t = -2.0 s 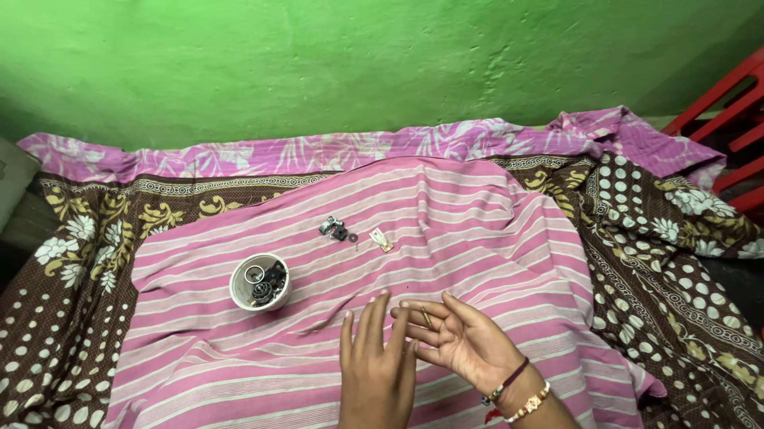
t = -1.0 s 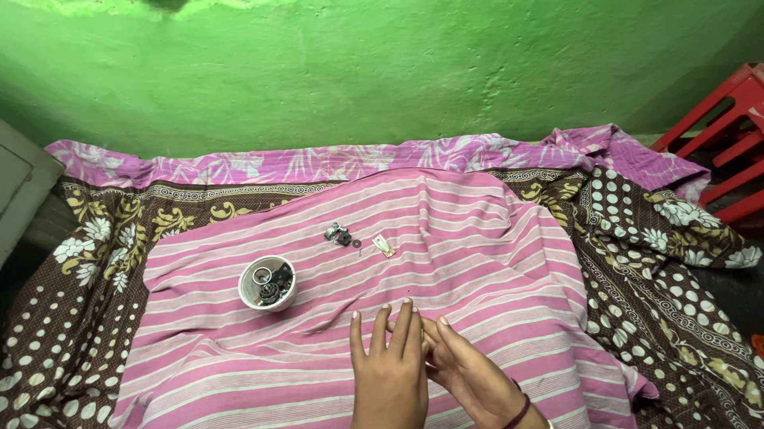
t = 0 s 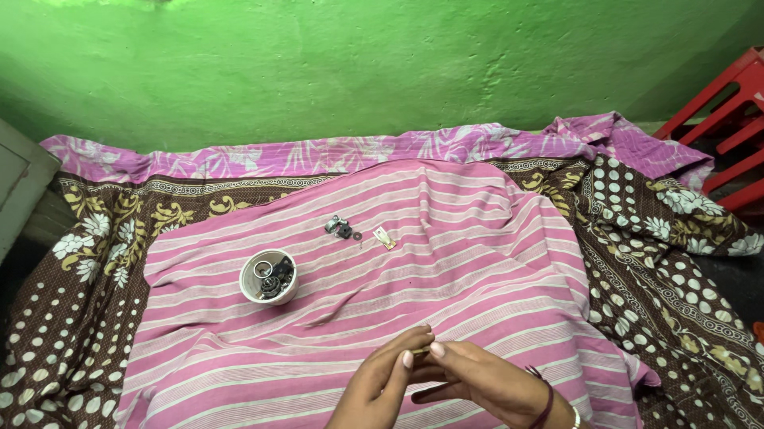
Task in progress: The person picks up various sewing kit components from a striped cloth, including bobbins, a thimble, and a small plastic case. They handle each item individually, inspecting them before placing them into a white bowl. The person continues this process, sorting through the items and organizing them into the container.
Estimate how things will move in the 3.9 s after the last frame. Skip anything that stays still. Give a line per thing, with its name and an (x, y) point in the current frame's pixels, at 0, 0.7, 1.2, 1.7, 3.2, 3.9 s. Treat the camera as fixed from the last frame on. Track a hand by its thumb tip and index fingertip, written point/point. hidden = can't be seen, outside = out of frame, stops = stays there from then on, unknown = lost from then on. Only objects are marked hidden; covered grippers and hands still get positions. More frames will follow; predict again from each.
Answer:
small brass rod: (421, 352) (423, 353) (422, 354) (421, 357) (425, 358) (431, 365)
left hand: (409, 354)/(430, 336) (408, 365)/(414, 324) (401, 366)/(416, 326) (418, 364)/(415, 329) (410, 373)/(418, 338) (415, 378)/(425, 352)
right hand: (436, 348)/(402, 360) (433, 357)/(411, 356) (431, 365)/(417, 345) (430, 365)/(410, 360) (440, 351)/(409, 367) (445, 366)/(416, 372)

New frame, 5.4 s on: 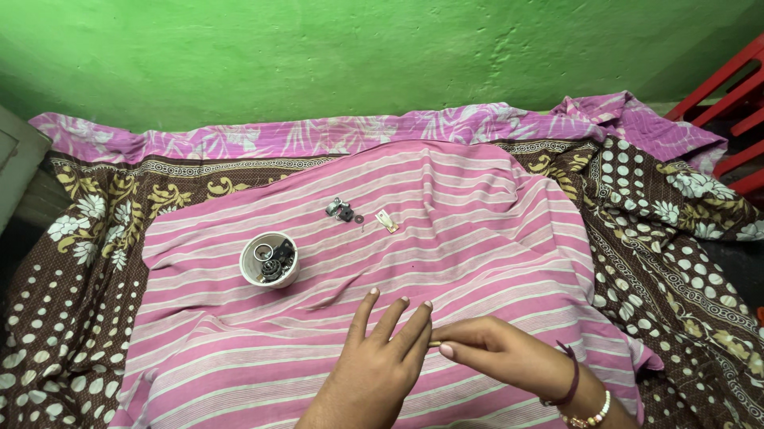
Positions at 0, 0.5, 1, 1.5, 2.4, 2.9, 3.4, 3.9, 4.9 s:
small brass rod: (434, 343) (429, 340) (431, 341) (352, 276) (300, 254) hidden hidden hidden hidden
left hand: (410, 358)/(423, 322) (408, 352)/(417, 323) (415, 352)/(423, 320) (343, 289)/(346, 272) (312, 274)/(312, 261) (363, 268)/(366, 251) (368, 255)/(371, 240) (365, 260)/(366, 241) (365, 251)/(365, 239)
right hand: (442, 353)/(422, 344) (443, 344)/(415, 354) (443, 335)/(416, 352) (444, 299)/(424, 294) (433, 280)/(425, 272) (421, 279)/(412, 269) (420, 285)/(410, 275) (425, 292)/(415, 282) (431, 291)/(420, 281)

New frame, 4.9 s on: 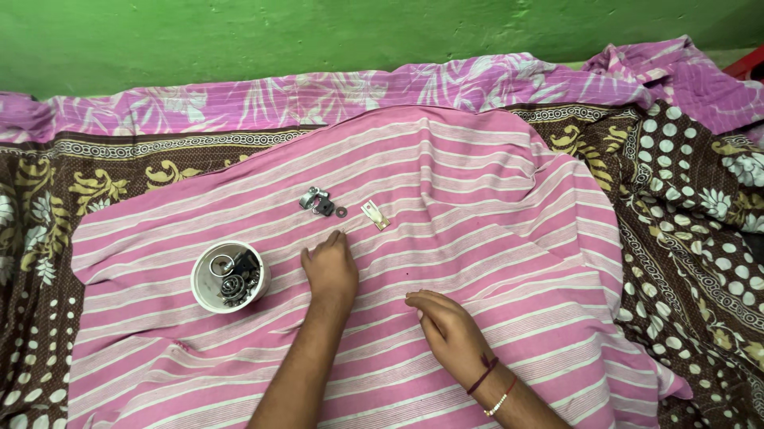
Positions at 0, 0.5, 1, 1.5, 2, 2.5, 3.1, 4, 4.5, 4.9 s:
shiny flat metal plate: (375, 214) (375, 214) (375, 214) (375, 214) (375, 214) (375, 214) (375, 214) (374, 211) (380, 218) (374, 277)
left hand: (344, 250)/(343, 234) (394, 342)/(402, 308) (412, 381)/(404, 335) (393, 381)/(400, 331) (255, 300)/(258, 278) (211, 269)/(196, 255) (310, 296)/(314, 281) (311, 292)/(316, 273) (309, 288)/(312, 271) (336, 308)/(331, 273)
right hand: (423, 315)/(410, 301) (430, 278)/(394, 291) (452, 293)/(399, 314) (430, 309)/(394, 335) (445, 311)/(423, 300) (434, 316)/(426, 295) (425, 292)/(418, 280) (398, 239)/(384, 226) (402, 232)/(389, 224) (402, 285)/(387, 276)

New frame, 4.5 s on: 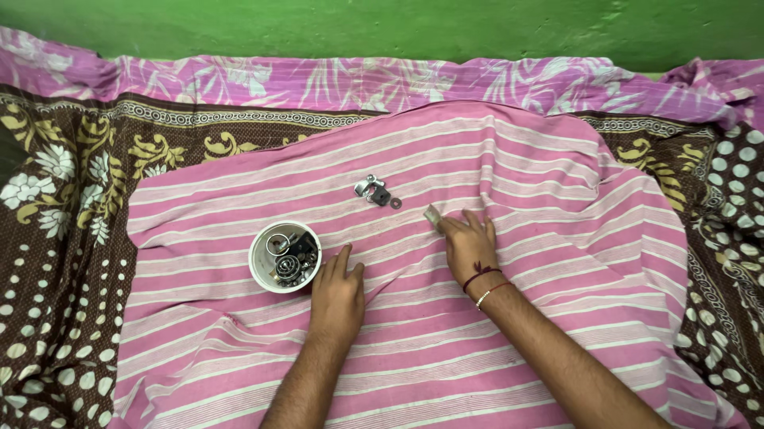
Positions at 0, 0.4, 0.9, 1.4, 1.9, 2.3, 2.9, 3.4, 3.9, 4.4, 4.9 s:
shiny flat metal plate: (434, 217) (430, 276) (440, 348) (463, 347) (498, 397) (490, 380) (485, 366) (486, 363) (490, 367) (504, 379) (497, 380)
left hand: (356, 279)/(360, 263) (387, 301)/(384, 266) (416, 312)/(435, 302) (443, 313)/(463, 297) (452, 351)/(466, 325) (462, 349)/(462, 313) (462, 355)/(464, 321) (466, 360)/(471, 328) (470, 364)/(468, 328) (477, 398)/(480, 345) (485, 395)/(441, 336)
right hand: (450, 233)/(438, 224) (450, 285)/(435, 276) (477, 356)/(443, 338) (476, 325)/(436, 320) (495, 370)/(446, 352) (498, 367)/(454, 345) (493, 348)/(459, 338) (496, 342)/(462, 341) (514, 333)/(470, 342) (517, 329)/(470, 316) (528, 350)/(470, 336)

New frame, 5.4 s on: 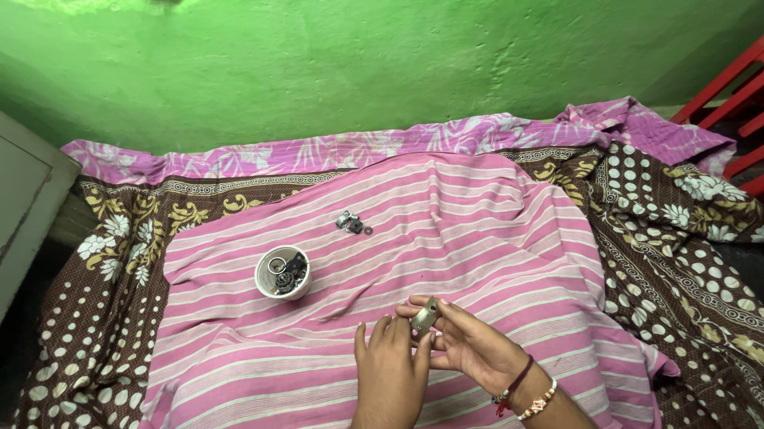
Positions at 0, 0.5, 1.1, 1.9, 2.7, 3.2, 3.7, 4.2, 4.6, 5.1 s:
shiny flat metal plate: (424, 319) (381, 301) (292, 270) stops
small black plastic block: (356, 226) (356, 226) (356, 226) (356, 226) (359, 225) (373, 245) (433, 292) (438, 316) (425, 319) (421, 317)
left hand: (426, 338)/(407, 322) (378, 320)/(382, 315) (284, 276)/(268, 276) (354, 297)/(353, 275) (356, 257)/(364, 235) (372, 269)/(377, 255) (420, 327)/(430, 287) (421, 337)/(409, 298) (433, 334)/(407, 293) (429, 328)/(402, 290)
right hand: (443, 302)/(409, 304) (434, 305)/(420, 299) (444, 303)/(434, 295) (433, 296)/(430, 286) (437, 297)/(435, 290) (442, 282)/(435, 278) (439, 282)/(417, 282) (446, 301)/(420, 300) (442, 304)/(422, 314) (440, 310)/(420, 317)

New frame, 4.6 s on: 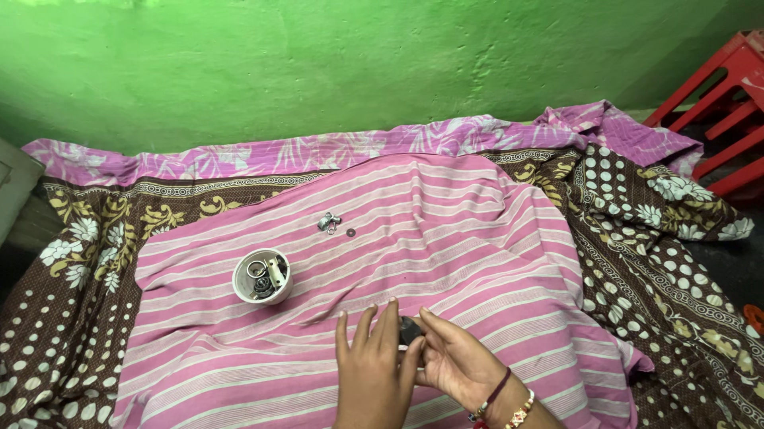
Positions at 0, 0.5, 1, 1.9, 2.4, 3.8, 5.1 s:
small black plastic block: (409, 330) (404, 328) (416, 328) (412, 322) (415, 331) (394, 327) (246, 277)
left hand: (417, 344)/(391, 303) (414, 339)/(387, 300) (423, 346)/(401, 300) (410, 342)/(398, 298) (422, 345)/(405, 298) (398, 340)/(386, 307) (256, 282)/(242, 269)
right hand: (427, 313)/(407, 323) (425, 319)/(405, 327) (428, 316)/(407, 325) (430, 313)/(406, 323) (422, 329)/(396, 341) (424, 319)/(400, 319) (431, 320)/(423, 306)

